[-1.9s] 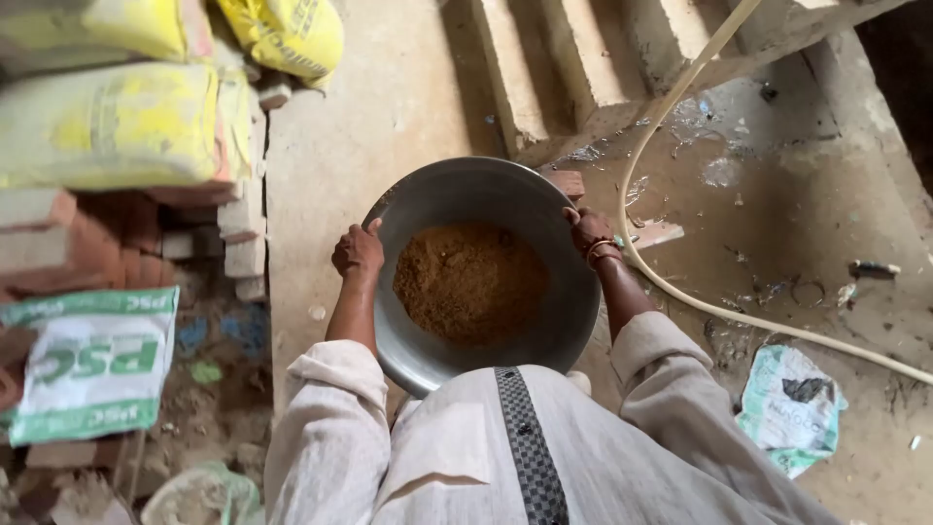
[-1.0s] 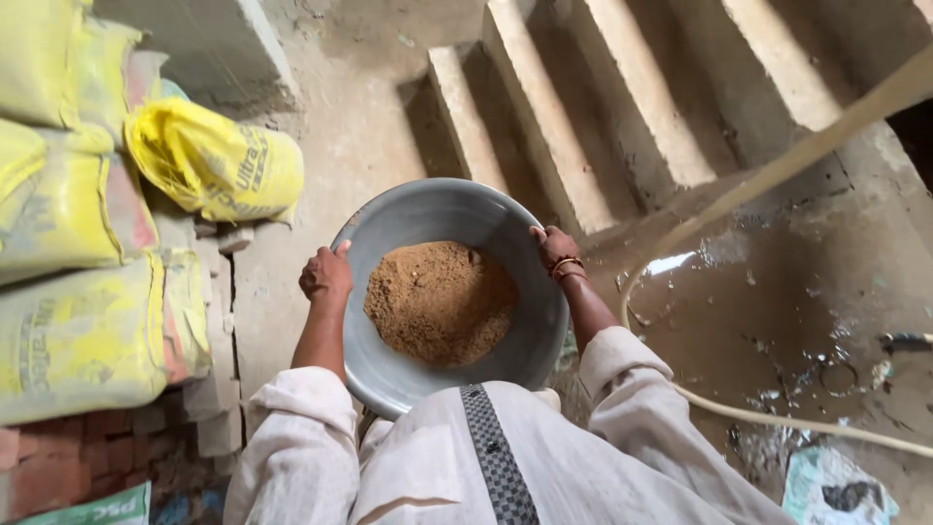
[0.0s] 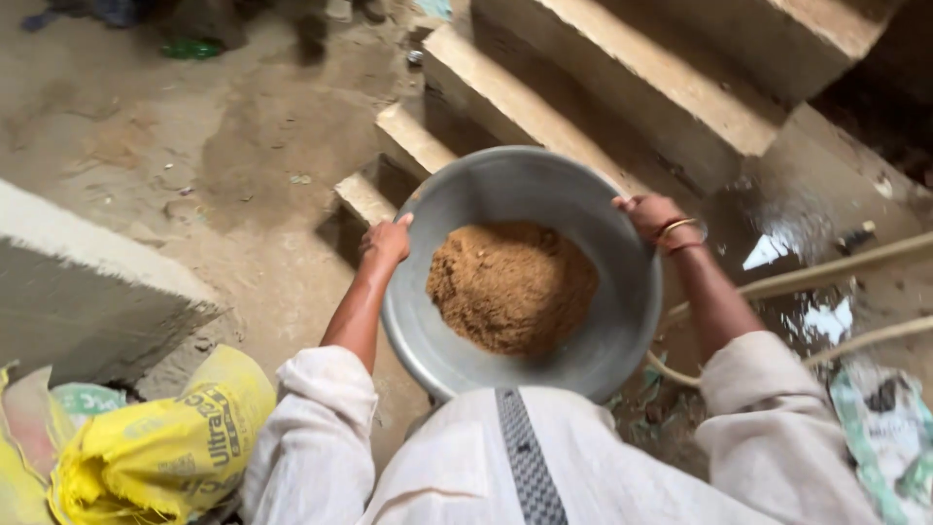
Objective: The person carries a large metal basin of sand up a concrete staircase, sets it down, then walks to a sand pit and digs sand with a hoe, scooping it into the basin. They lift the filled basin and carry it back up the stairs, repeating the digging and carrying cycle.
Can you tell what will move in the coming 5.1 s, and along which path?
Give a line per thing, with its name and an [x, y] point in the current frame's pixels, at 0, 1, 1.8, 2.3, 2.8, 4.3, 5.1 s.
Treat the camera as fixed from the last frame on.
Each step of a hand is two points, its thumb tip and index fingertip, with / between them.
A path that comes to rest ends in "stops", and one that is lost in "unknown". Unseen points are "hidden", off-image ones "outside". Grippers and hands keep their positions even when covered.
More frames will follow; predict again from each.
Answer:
metal basin of sand: [520, 280] [599, 235] [605, 171] [614, 63] outside outside outside
left hand: [408, 216]/[385, 236] [530, 139]/[502, 164] [589, 62]/[554, 89] outside outside outside outside
right hand: [616, 199]/[626, 210] [666, 143]/[694, 169] [689, 84]/[703, 117] outside outside outside outside

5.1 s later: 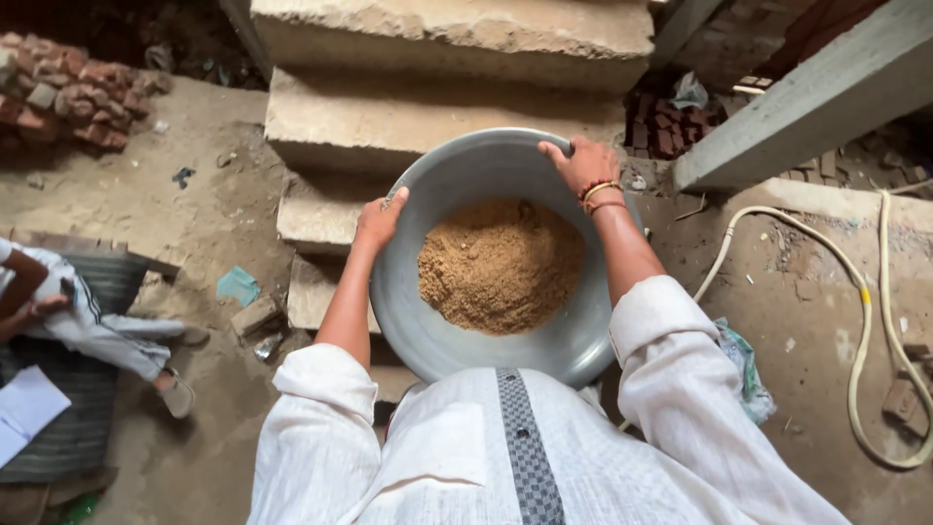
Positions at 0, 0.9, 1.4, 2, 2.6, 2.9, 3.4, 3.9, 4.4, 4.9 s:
metal basin of sand: [503, 262] [546, 124] [525, 48] outside outside outside outside outside outside outside
left hand: [406, 191]/[396, 214] [461, 13]/[437, 45] outside outside outside outside outside outside outside outside
right hand: [538, 145]/[570, 153] outside/[635, 18] outside outside outside outside outside outside outside outside

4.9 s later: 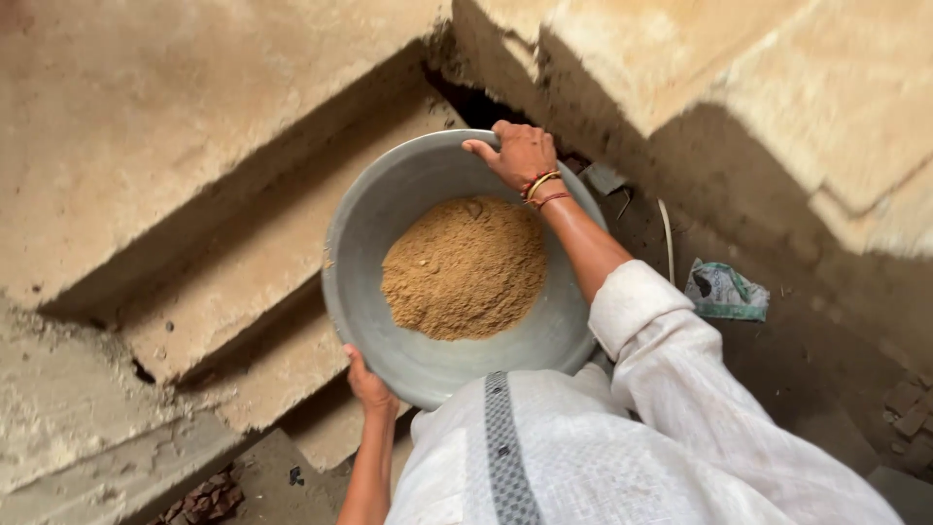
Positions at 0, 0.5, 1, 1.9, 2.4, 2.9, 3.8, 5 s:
metal basin of sand: [464, 270] [490, 6] outside outside outside outside hidden hidden
empty dented metal basin: hidden outside outside outside [12, 89] outside [98, 453] outside
left hand: [346, 348]/[367, 330] [306, 119]/[328, 123] outside [277, 185]/[320, 214] [154, 134]/[171, 164] [118, 199]/[133, 195] [251, 452]/[276, 443] outside
right hand: [463, 145]/[502, 143] outside outside [506, 12]/[505, 27] unknown

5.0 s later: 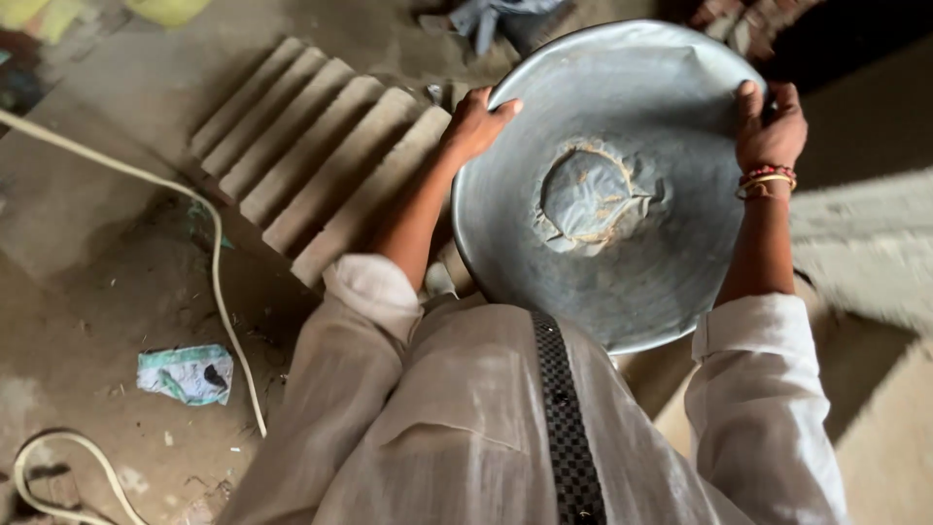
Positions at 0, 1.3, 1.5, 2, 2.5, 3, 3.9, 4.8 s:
empty dented metal basin: [609, 190] [367, 36] [340, 33] [251, 54] [237, 44] [227, 1] outside outside
left hand: [520, 101]/[503, 92] [262, 83]/[261, 97] [245, 83]/[245, 101] [194, 126]/[205, 135] [183, 95]/[188, 105] [171, 43]/[174, 59] [105, 34]/[118, 53] outside/[95, 1]
right hand: [749, 81]/[768, 85] outside outside outside outside outside outside outside

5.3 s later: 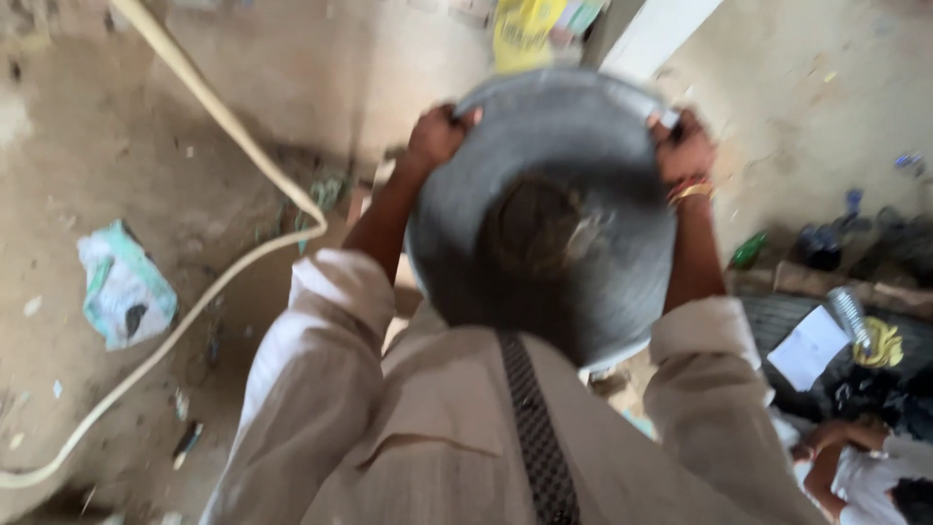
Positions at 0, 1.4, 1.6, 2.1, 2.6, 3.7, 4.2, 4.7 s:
empty dented metal basin: [542, 219] [524, 76] [520, 68] [472, 22] [401, 8] outside outside outside
left hand: [480, 110]/[458, 112] [468, 6]/[450, 10] outside/[446, 4] outside outside/[325, 5] outside outside/[160, 2] outside/[62, 5]
right hand: [654, 116]/[676, 112] outside outside outside outside outside outside outside

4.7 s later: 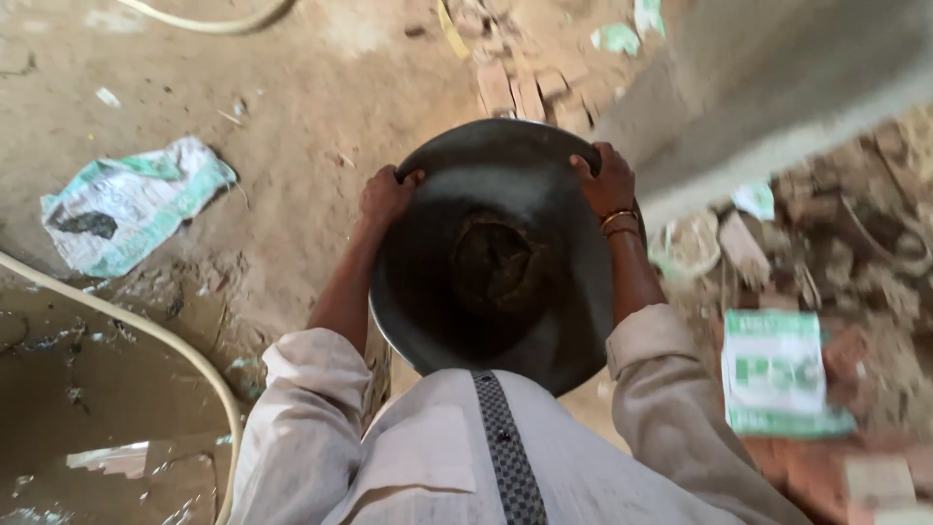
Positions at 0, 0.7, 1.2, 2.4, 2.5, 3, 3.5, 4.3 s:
empty dented metal basin: [499, 258] [519, 110] [546, 21] outside outside outside outside outside
left hand: [421, 176]/[401, 184] [449, 14]/[428, 31] outside outside outside outside outside outside
right hand: [572, 160]/[593, 149] outside outside outside outside outside outside outside

